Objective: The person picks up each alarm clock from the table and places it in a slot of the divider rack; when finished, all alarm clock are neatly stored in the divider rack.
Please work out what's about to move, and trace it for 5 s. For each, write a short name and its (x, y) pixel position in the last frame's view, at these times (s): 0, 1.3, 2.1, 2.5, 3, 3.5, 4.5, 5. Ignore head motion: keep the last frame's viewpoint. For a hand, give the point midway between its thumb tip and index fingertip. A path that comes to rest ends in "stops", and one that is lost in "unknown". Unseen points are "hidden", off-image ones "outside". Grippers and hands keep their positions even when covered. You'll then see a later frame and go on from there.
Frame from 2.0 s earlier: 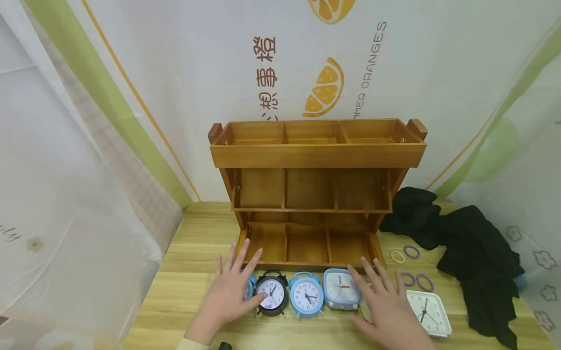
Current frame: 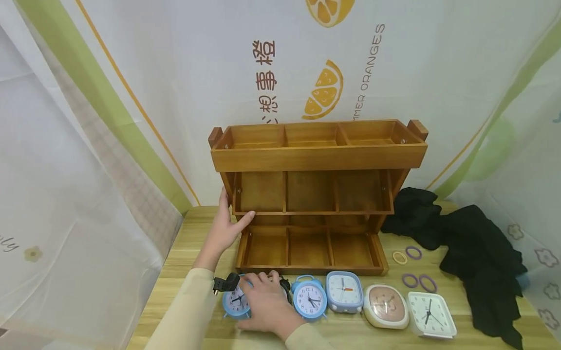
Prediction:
round blue alarm clock: (238, 299) (232, 303) (237, 283) (251, 259) (260, 246) (263, 243) (265, 248) (265, 250)
right hand: (234, 305) (232, 306) (235, 285) (250, 261) (258, 249) stops

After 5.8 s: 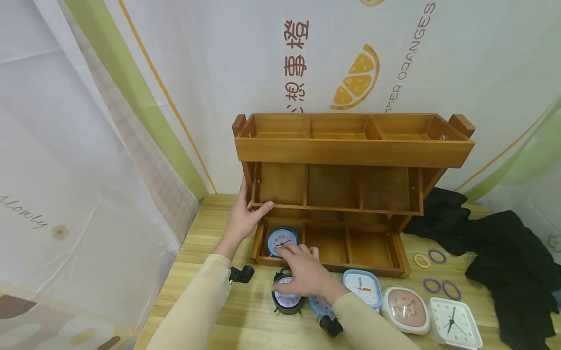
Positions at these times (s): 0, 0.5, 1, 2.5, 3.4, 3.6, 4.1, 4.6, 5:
round black alarm clock: (288, 293) (286, 293) (288, 292) (299, 279) (324, 246) (326, 242) (325, 243) stops
right hand: (271, 269) (275, 292) (280, 294) (294, 280) (321, 248) stops

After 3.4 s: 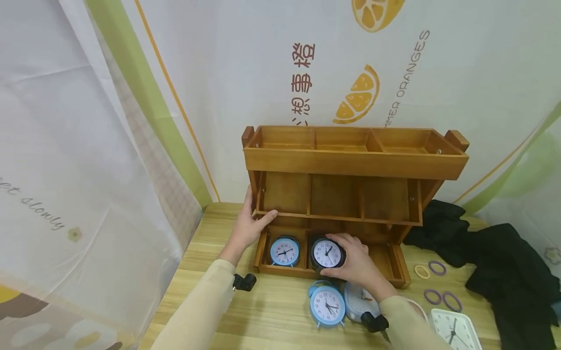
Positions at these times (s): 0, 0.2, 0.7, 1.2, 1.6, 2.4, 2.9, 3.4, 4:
right hand: (323, 256) (325, 252) (325, 253) (326, 256) (326, 256) (319, 274) (312, 302) (315, 308) (317, 313)

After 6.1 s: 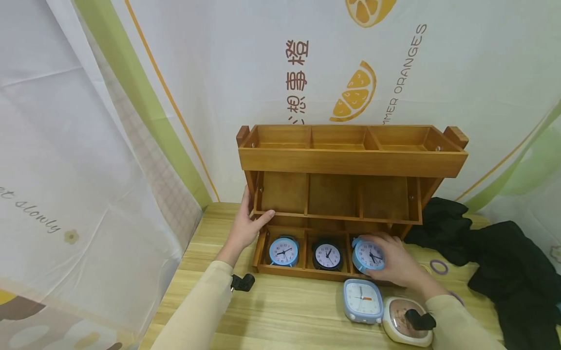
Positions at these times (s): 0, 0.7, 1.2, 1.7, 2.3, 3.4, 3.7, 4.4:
square light blue alarm clock: (363, 300) (363, 300) (363, 300) (363, 300) (364, 301) (353, 313) (354, 314) (346, 281)
right hand: (363, 256) (366, 259) (366, 261) (366, 264) (359, 299) (345, 312) (344, 313) (340, 281)

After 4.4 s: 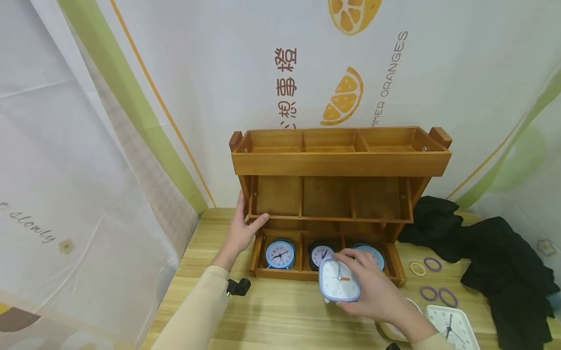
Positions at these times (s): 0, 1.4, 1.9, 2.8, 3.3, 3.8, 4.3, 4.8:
square light blue alarm clock: (339, 280) (277, 196) stops
right hand: (335, 281) (273, 197) (272, 196) (272, 204) (291, 219) (325, 240) (355, 291) (379, 321)

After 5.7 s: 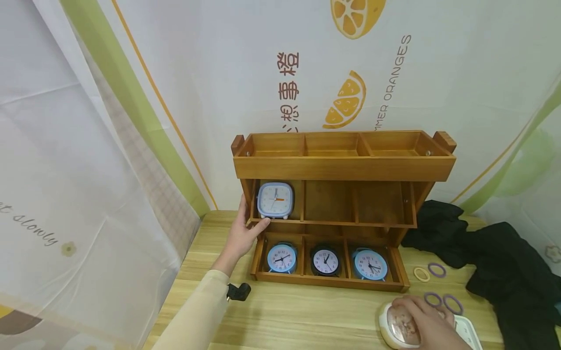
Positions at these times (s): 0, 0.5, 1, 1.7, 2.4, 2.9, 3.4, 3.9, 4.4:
cream alarm clock with pink face: (402, 324) (394, 292) (377, 255) (350, 216) (327, 201) stops
right hand: (394, 332) (385, 300) (371, 263) (345, 223) (321, 205) (322, 202) (322, 206) (340, 228) (378, 268)

